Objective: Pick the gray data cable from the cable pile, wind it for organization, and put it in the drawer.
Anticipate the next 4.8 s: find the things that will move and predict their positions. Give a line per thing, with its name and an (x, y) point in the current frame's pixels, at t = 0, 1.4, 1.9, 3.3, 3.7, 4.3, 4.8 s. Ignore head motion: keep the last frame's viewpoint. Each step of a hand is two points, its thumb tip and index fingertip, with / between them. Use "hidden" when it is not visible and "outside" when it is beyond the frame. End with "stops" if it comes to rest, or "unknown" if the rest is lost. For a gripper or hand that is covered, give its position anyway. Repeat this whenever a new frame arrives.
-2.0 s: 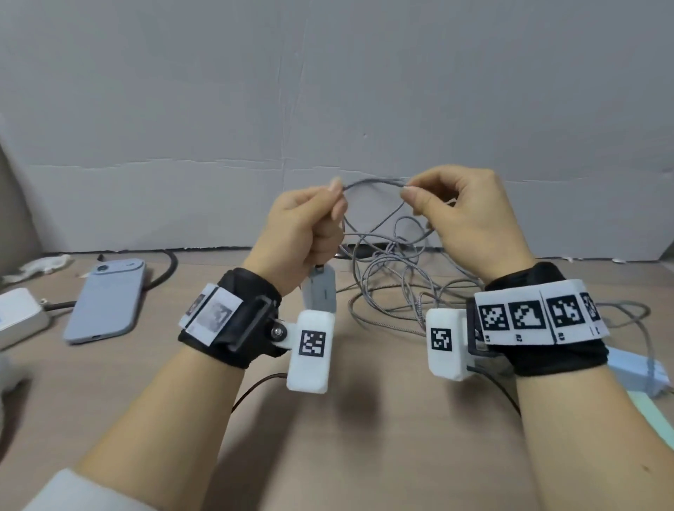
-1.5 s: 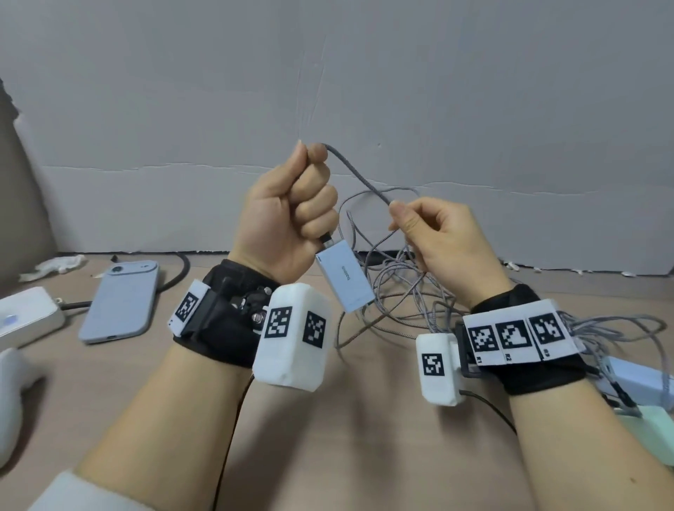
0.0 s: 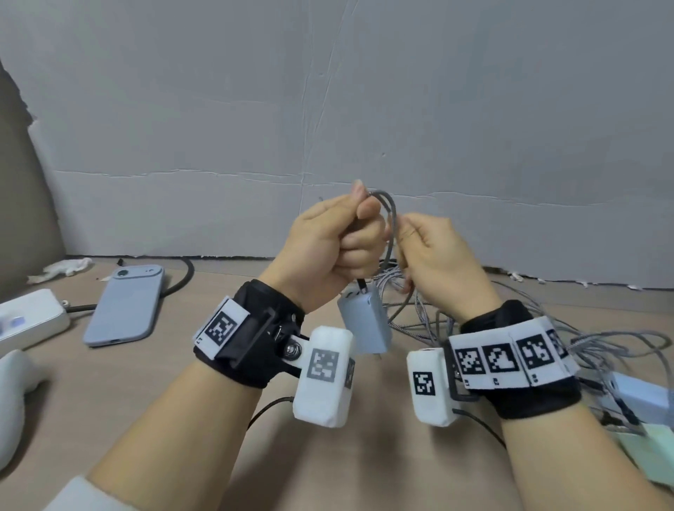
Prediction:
gray braided cable with blue charger: (390, 216) (370, 203) (360, 194) (375, 222) (345, 214) (355, 217) (334, 219)
left hand: (361, 185)/(360, 218) (347, 183)/(345, 222) (319, 161)/(337, 182) (355, 200)/(340, 240) (294, 178)/(297, 216) (340, 205)/(333, 238) (336, 177)/(360, 173)
right hand: (391, 212)/(389, 248) (425, 212)/(414, 212) (392, 231)/(384, 244) (388, 255)/(403, 272) (372, 232)/(388, 260) (432, 195)/(417, 213) (363, 288)/(381, 306)

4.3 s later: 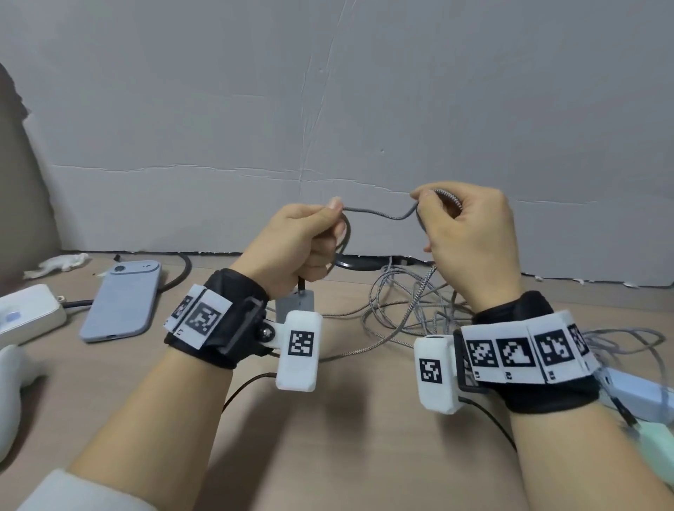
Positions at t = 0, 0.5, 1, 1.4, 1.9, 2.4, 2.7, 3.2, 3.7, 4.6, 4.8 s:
gray braided cable with blue charger: (353, 213) (331, 215) (349, 221) (369, 226) (372, 215) (326, 193) (326, 199) (373, 208) (333, 213) (354, 236) (333, 222)
left hand: (338, 201)/(331, 234) (334, 172)/(358, 169) (371, 215)/(361, 243) (373, 238)/(357, 266) (351, 194)/(351, 218) (296, 187)/(299, 208) (291, 193)/(296, 212) (345, 180)/(366, 201) (340, 205)/(359, 202) (392, 254)/(348, 262) (354, 221)/(335, 252)
right hand: (430, 191)/(415, 209) (360, 284)/(378, 302) (384, 243)/(366, 249) (410, 220)/(405, 214) (409, 243)/(394, 238) (373, 221)/(385, 242) (376, 239)/(371, 241) (393, 241)/(396, 257) (358, 279)/(364, 292) (392, 255)/(371, 245) (378, 235)/(375, 232)

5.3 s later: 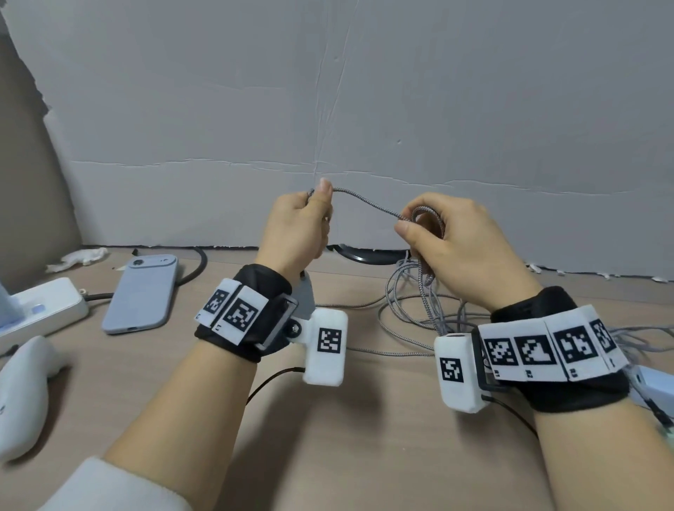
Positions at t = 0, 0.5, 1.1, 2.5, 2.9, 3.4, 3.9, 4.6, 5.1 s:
gray braided cable with blue charger: (353, 195) (356, 209) (349, 199) (323, 193) (350, 205) (353, 219) (357, 207) (321, 214) (392, 240)
left hand: (325, 180)/(320, 219) (346, 163)/(362, 178) (361, 202)/(358, 221) (341, 181)/(340, 209) (352, 175)/(342, 206) (359, 190)/(316, 209) (356, 183)/(320, 204) (324, 188)/(298, 212) (388, 203)/(348, 227)
right hand: (397, 222)/(400, 229) (365, 252)/(365, 255) (381, 239)/(368, 234) (407, 220)/(423, 220) (388, 254)/(396, 238) (399, 207)/(404, 226) (392, 247)/(406, 242) (399, 194)/(414, 196) (449, 162)/(443, 201)

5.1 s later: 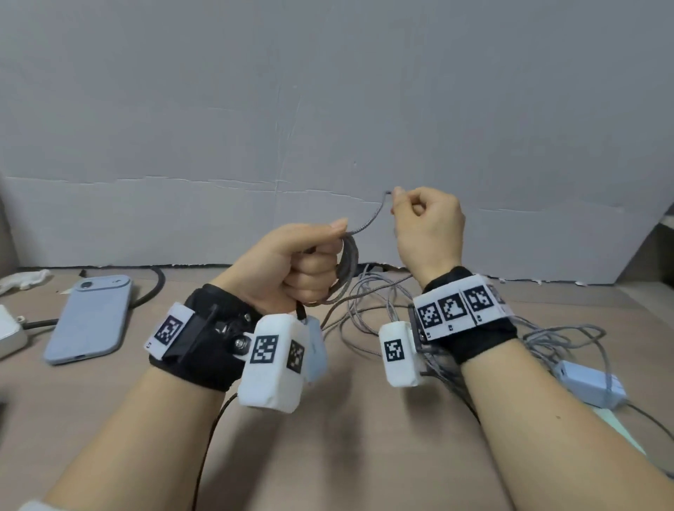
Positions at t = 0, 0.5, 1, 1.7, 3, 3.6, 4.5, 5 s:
gray braided cable with blue charger: (348, 258) (282, 212) (325, 252) (323, 219) (283, 225) (328, 231) (295, 191) (270, 222)
left hand: (342, 225)/(305, 248) (285, 186)/(298, 187) (326, 199)/(326, 255) (343, 231)/(342, 219) (259, 167)/(287, 191) (342, 221)/(340, 279) (241, 149)/(257, 181) (254, 170)/(278, 192)
right hand: (397, 187)/(393, 221) (315, 280)/(321, 288) (313, 267)/(324, 250) (350, 247)/(348, 219) (330, 288)/(316, 281) (333, 243)/(356, 243) (327, 258)/(324, 267) (295, 263)/(305, 275)

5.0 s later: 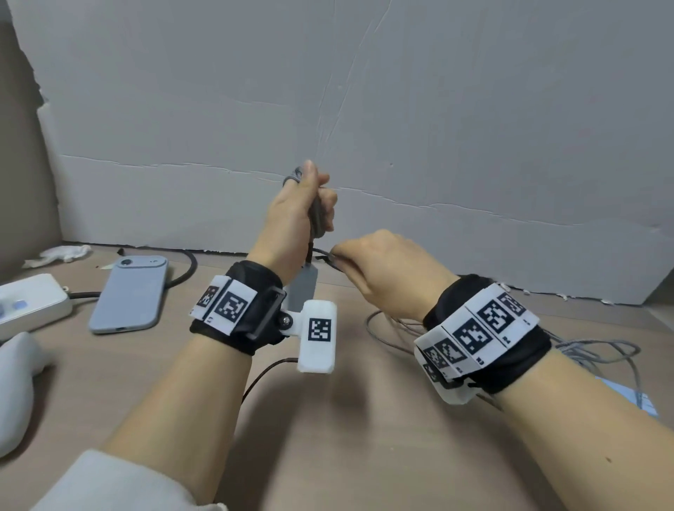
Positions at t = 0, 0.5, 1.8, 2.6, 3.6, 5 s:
gray braided cable with blue charger: (316, 214) (366, 225) (357, 246) (349, 196) (370, 238) (326, 213)
left hand: (308, 162)/(326, 186) (391, 211)/(369, 247) (387, 193)/(379, 254) (311, 151)/(350, 183) (393, 254)/(374, 266) (338, 180)/(343, 212)
right hand: (337, 255)/(344, 268) (398, 210)/(385, 210) (379, 228)/(371, 229) (382, 250)/(369, 240) (391, 224)/(399, 211) (355, 277)/(333, 263)

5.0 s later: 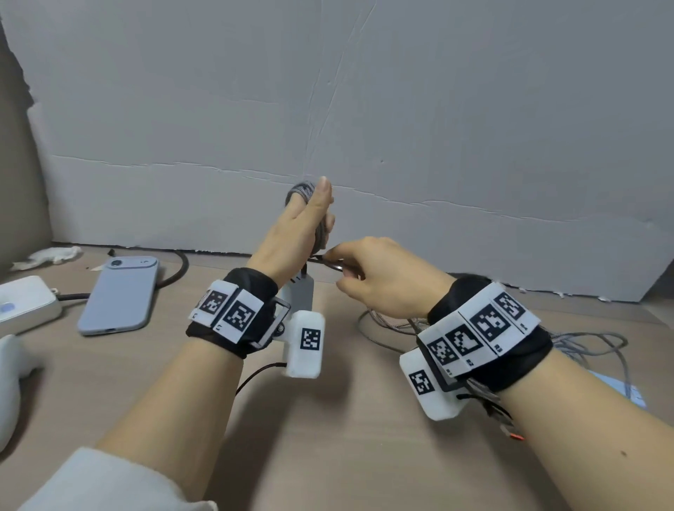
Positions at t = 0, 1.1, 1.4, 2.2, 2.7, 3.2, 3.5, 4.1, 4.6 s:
gray braided cable with blue charger: (314, 211) (352, 241) (352, 232) (365, 238) (355, 232) (355, 248) (356, 240) (368, 244) (348, 262)
left hand: (324, 177)/(331, 209) (348, 211)/(347, 242) (334, 182)/(346, 232) (345, 192)/(350, 230) (326, 188)/(341, 224) (351, 197)/(348, 236) (343, 192)/(347, 226) (345, 189)/(367, 231) (381, 243)/(362, 230)
right hand: (343, 275)/(322, 261) (402, 189)/(395, 205) (377, 229)/(366, 246) (358, 256)/(377, 265) (352, 252)/(368, 268) (364, 231)/(355, 236) (356, 232)/(355, 262) (378, 233)/(372, 248) (361, 250)/(364, 257)

